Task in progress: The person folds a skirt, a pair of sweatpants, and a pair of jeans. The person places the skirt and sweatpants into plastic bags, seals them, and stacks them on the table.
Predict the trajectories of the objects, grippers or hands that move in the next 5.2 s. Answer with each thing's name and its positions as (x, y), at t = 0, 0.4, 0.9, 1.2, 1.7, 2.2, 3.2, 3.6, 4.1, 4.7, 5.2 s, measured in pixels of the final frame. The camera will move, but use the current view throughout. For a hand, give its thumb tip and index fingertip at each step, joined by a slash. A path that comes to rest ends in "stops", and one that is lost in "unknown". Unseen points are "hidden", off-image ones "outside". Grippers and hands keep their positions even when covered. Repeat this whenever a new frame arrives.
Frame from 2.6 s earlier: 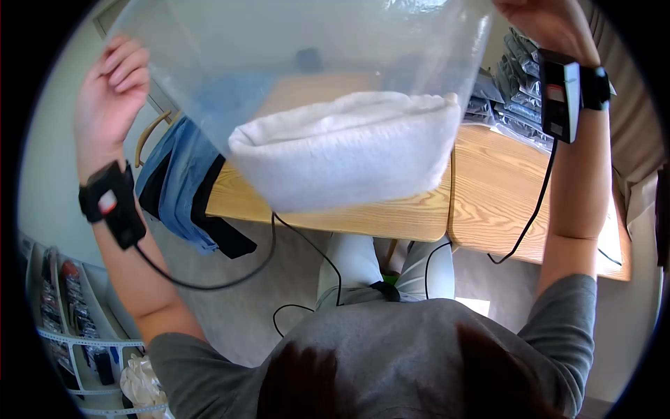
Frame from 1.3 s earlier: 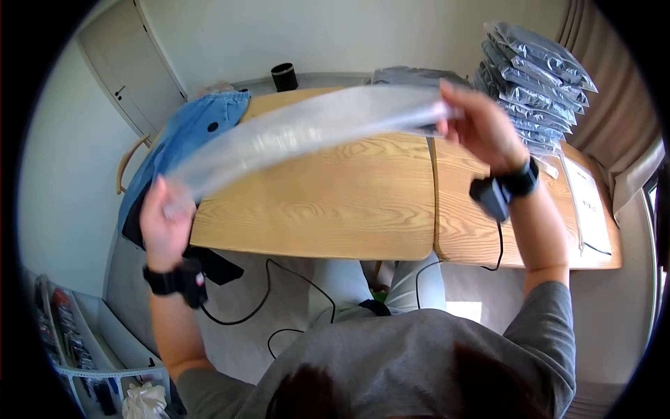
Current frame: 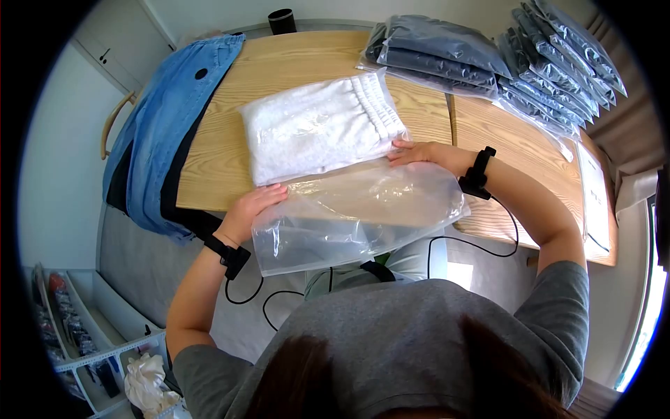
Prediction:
clear plastic bag with folded white sweatpants: (333, 155) (332, 147) (338, 159) (343, 158) (340, 162) (337, 165) (337, 162) (336, 163) (335, 162) (340, 161) (315, 128)
left hand: (276, 208)/(284, 193) (244, 179)/(275, 210) (250, 207)/(264, 217) (247, 198)/(257, 216) (250, 205)/(259, 220) (313, 203)/(325, 166) (319, 203)/(325, 167) (298, 204)/(301, 171) (299, 202)/(302, 170) (275, 222)/(287, 195) (234, 147)/(231, 127)
right hand: (412, 171)/(394, 164) (424, 145)/(418, 166) (436, 157)/(426, 171) (436, 157)/(430, 173) (359, 188)/(357, 163) (340, 181)/(339, 146) (410, 150)/(407, 134) (371, 175)/(365, 156) (371, 174)/(365, 155) (417, 174)/(412, 152) (392, 129)/(402, 93)

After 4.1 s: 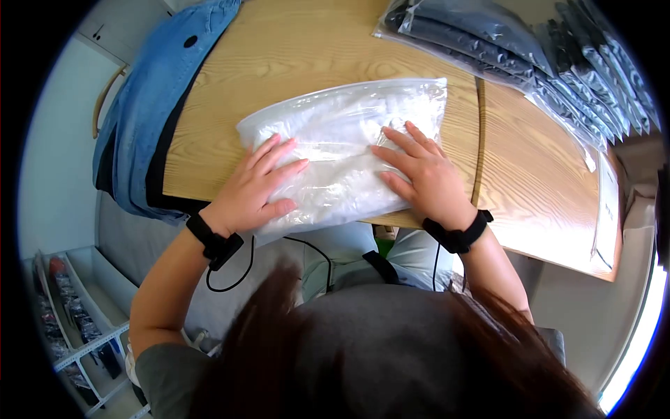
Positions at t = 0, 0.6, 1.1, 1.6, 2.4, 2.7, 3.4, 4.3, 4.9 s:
clear plastic bag with folded white sweatpants: (343, 155) (349, 154) (319, 112) (323, 102) (376, 157) (371, 148) (376, 157) (385, 170) outside
left hand: (296, 203)/(301, 160) (270, 221)/(282, 194) (214, 139)/(213, 111) (248, 153)/(240, 130) (345, 217)/(359, 166) (347, 215)/(365, 171) (287, 180)/(289, 158) (272, 198)/(269, 178) outside
right hand: (386, 173)/(381, 148) (442, 179)/(438, 150) (419, 122)/(433, 74) (419, 131)/(419, 103) (401, 193)/(396, 155) (394, 190)/(389, 154) (442, 179)/(463, 135) (482, 203)/(468, 172) (581, 37)/(574, 26)

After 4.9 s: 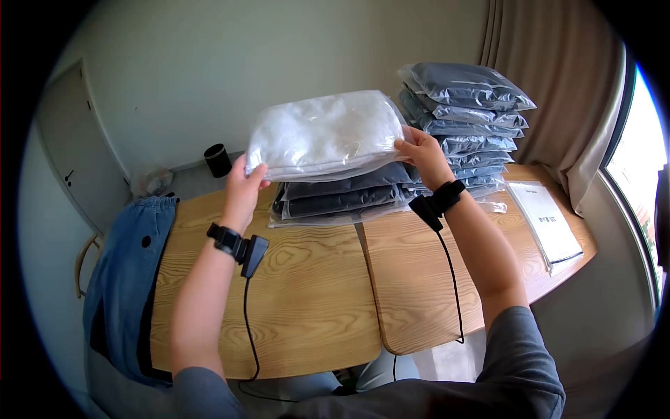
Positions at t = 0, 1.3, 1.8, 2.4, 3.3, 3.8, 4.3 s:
clear plastic bag with folded white sweatpants: (325, 134) (337, 159) stops
blue jeans: (121, 281) (121, 281) (121, 281) (125, 277) (161, 314) (189, 307) (215, 306)
left hand: (265, 162)/(261, 151) (114, 194)/(119, 186) (91, 340)/(92, 337) (115, 349)/(113, 348) (232, 413)/(226, 405) outside/(183, 417) (117, 304)/(108, 293)
right hand: (397, 137)/(392, 127) (335, 200)/(325, 196) (238, 316)/(234, 316) unknown

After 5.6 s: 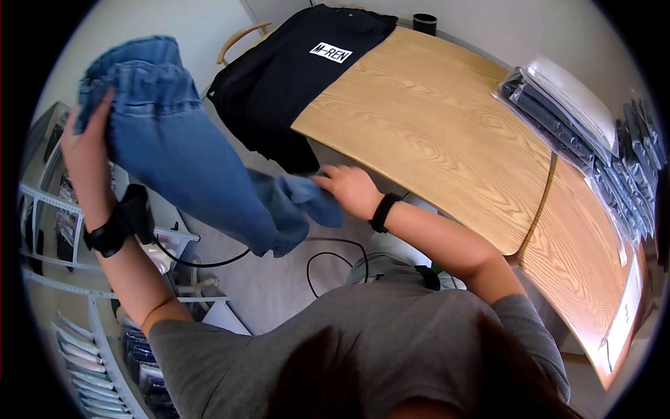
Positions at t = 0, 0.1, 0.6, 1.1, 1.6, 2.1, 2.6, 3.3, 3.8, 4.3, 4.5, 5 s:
blue jeans: (194, 168) (205, 180) (250, 199) (251, 197) (253, 198) (261, 128) (263, 127) (270, 183) (259, 174) (202, 190) (188, 199) (187, 211)
left hand: (107, 91)/(108, 87) (141, 106)/(140, 103) (189, 193)/(183, 175) (166, 175)/(161, 165) (158, 201)/(168, 190) (238, 139)/(238, 131) (283, 153)/(262, 126) (261, 175)/(253, 147) (222, 164)/(217, 141) (112, 190)/(92, 174) (83, 196)/(68, 188) unknown
right hand: (335, 191)/(324, 186) (343, 205)/(338, 200) (328, 153)/(334, 131) (342, 175)/(333, 158) (354, 115)/(342, 117) (272, 111)/(265, 118) (265, 132)/(268, 136) (280, 173)/(266, 155) (309, 169)/(308, 147) (320, 196)/(321, 177) (331, 211)/(328, 183) (332, 206)/(330, 202)

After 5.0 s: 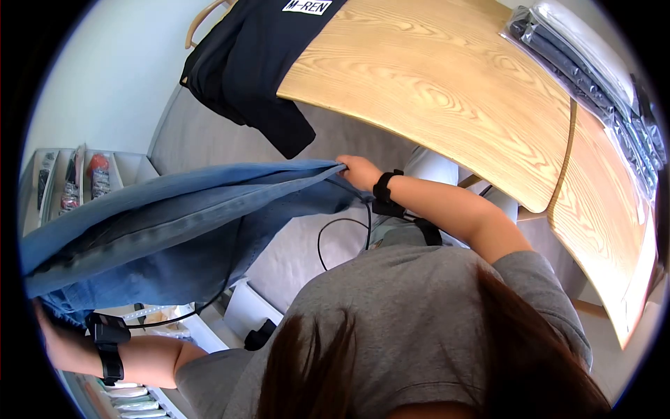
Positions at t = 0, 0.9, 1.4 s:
blue jeans: (173, 236) (586, 163) (541, 150)

